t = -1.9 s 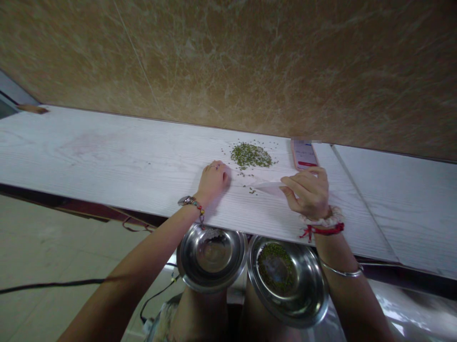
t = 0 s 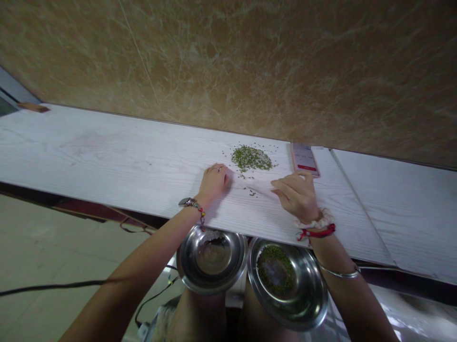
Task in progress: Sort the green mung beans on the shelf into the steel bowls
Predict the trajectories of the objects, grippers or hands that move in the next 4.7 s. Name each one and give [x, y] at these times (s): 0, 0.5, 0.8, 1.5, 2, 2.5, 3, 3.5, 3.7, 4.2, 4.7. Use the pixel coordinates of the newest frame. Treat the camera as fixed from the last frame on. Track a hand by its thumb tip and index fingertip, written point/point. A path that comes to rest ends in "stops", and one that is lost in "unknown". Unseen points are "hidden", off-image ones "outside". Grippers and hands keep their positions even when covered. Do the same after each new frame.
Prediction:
clear plastic scraper: [263, 187] [265, 202] [277, 219] [297, 265] [288, 185] [271, 166] [277, 164] [269, 165] [256, 160] [255, 169] [245, 165]
left hand: [224, 176]/[228, 173] [225, 176]/[232, 172] [240, 191]/[248, 190] [247, 204]/[253, 203] [233, 178]/[235, 168] [231, 176]/[229, 167] [226, 168]/[224, 163] [221, 162]/[221, 160] stops
right hand: [273, 187]/[269, 188] [277, 201]/[274, 204] [291, 219]/[287, 221] [324, 271]/[315, 266] [305, 187]/[300, 185] [283, 161]/[279, 159] [290, 164]/[288, 158] [281, 165]/[273, 168] [267, 160]/[260, 163] [266, 170]/[260, 173] [254, 165]/[247, 170]

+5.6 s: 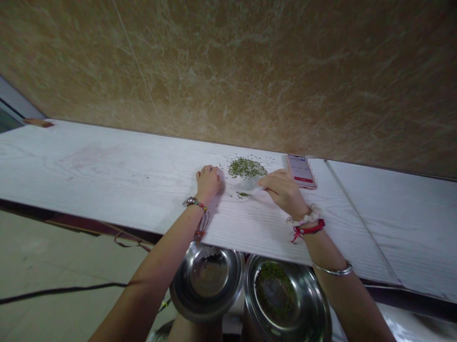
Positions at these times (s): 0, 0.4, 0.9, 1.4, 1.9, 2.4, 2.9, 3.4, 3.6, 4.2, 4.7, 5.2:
clear plastic scraper: [248, 185] [257, 188] [243, 187] [256, 196] [262, 197] [274, 205] [281, 210] [291, 212] [300, 208] [298, 200] [292, 200] [290, 209]
left hand: [215, 175]/[219, 172] [216, 176]/[219, 172] [215, 176]/[218, 172] [216, 176]/[218, 172] [216, 175]/[219, 172] [216, 176]/[219, 172] [216, 176]/[219, 172] [216, 176]/[219, 173] [216, 176]/[219, 173] [229, 179]/[232, 171] [239, 183]/[241, 172] [239, 183]/[240, 173]
right hand: [263, 184]/[255, 188] [271, 186]/[262, 190] [253, 188]/[244, 191] [270, 191]/[264, 197] [279, 195]/[272, 200] [291, 205]/[280, 207] [302, 214]/[289, 214] [314, 220]/[300, 219] [321, 212]/[307, 209] [314, 202]/[307, 201] [304, 200]/[299, 200] [306, 210]/[298, 210]

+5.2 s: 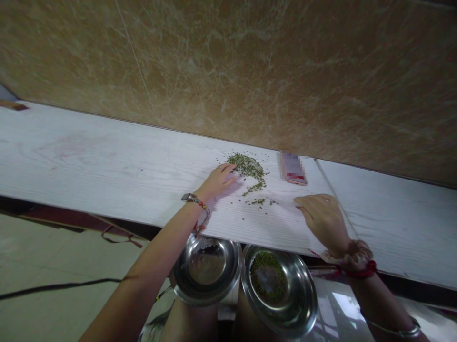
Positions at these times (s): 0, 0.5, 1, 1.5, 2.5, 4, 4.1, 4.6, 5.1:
clear plastic scraper: [285, 201] [292, 213] [280, 215] [280, 214] [275, 219] [272, 228] [278, 230] [285, 218] [275, 247]
left hand: [236, 177]/[237, 167] [234, 177]/[236, 167] [233, 177]/[236, 167] [232, 178]/[236, 168] [233, 178]/[236, 168] [232, 178]/[235, 169] [232, 179]/[235, 169] [232, 178]/[235, 168] [241, 188]/[246, 179]
right hand: [300, 203]/[292, 203] [309, 217]/[300, 218] [297, 223]/[286, 223] [292, 219]/[284, 219] [293, 222]/[281, 224] [290, 229]/[281, 234] [297, 229]/[287, 234] [298, 223]/[293, 225] [295, 258]/[286, 260]

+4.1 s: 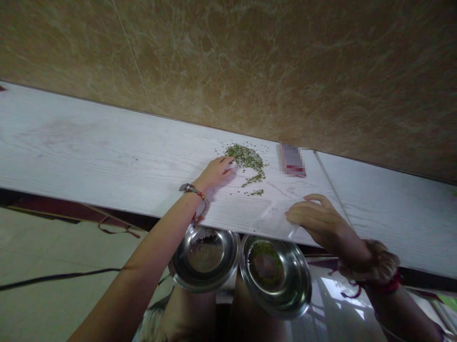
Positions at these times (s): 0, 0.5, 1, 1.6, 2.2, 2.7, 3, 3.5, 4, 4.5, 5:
clear plastic scraper: [278, 220] [286, 209] [275, 237] [282, 201] [280, 195] [278, 203] [279, 201] [282, 205] [288, 214] [290, 219] [288, 216]
left hand: [231, 170]/[235, 160] [231, 169]/[235, 159] [241, 179]/[246, 170] [233, 171]/[240, 165] stops
right hand: [298, 219]/[287, 224] [298, 213]/[293, 216] [295, 248]/[286, 249] [297, 205]/[288, 205] [292, 197]/[284, 194] [294, 205]/[287, 205] [294, 203]/[287, 203] [299, 207]/[291, 206] [306, 220]/[296, 219] [313, 226]/[303, 226] [308, 225]/[300, 223]

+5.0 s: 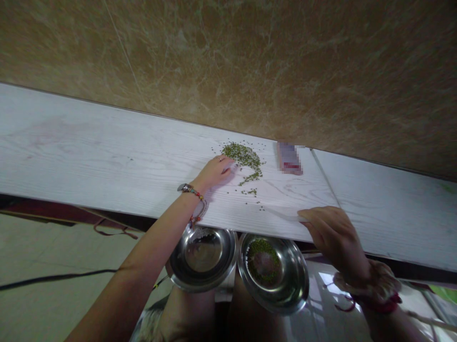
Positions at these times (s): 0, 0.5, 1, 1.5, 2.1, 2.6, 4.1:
clear plastic scraper: [285, 214] [284, 212] [284, 206] [278, 207] [271, 209] [261, 208] [252, 221]
left hand: [229, 169]/[234, 165] [232, 171]/[236, 165] [238, 179]/[238, 165] [224, 195]/[229, 175] [221, 205]/[225, 186] [214, 214]/[219, 193] [224, 218]/[220, 189]
right hand: [304, 221]/[296, 220] [303, 220]/[293, 219] [301, 213]/[292, 212] [296, 213]/[287, 213] [291, 215]/[279, 215] [279, 210]/[269, 210] [273, 225]/[261, 226]

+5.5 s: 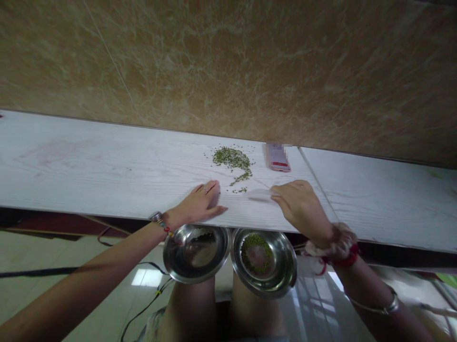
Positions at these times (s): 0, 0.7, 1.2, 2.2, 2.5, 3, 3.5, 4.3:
clear plastic scraper: [258, 195] [238, 180] [231, 189] [241, 194] [243, 188] [254, 195] [249, 201] [266, 206]
left hand: [223, 207]/[220, 186] [217, 196]/[214, 180] [213, 196]/[214, 181] [213, 196]/[216, 183] [215, 199]/[219, 187] [217, 204]/[224, 194] [219, 206]/[226, 197] [219, 207]/[226, 199]
right hand: [273, 195]/[267, 194] [248, 180]/[242, 179] [242, 184]/[235, 187] [254, 185]/[247, 189] [258, 184]/[249, 187] [266, 194]/[257, 195] [264, 199]/[255, 201] [281, 205]/[275, 205]

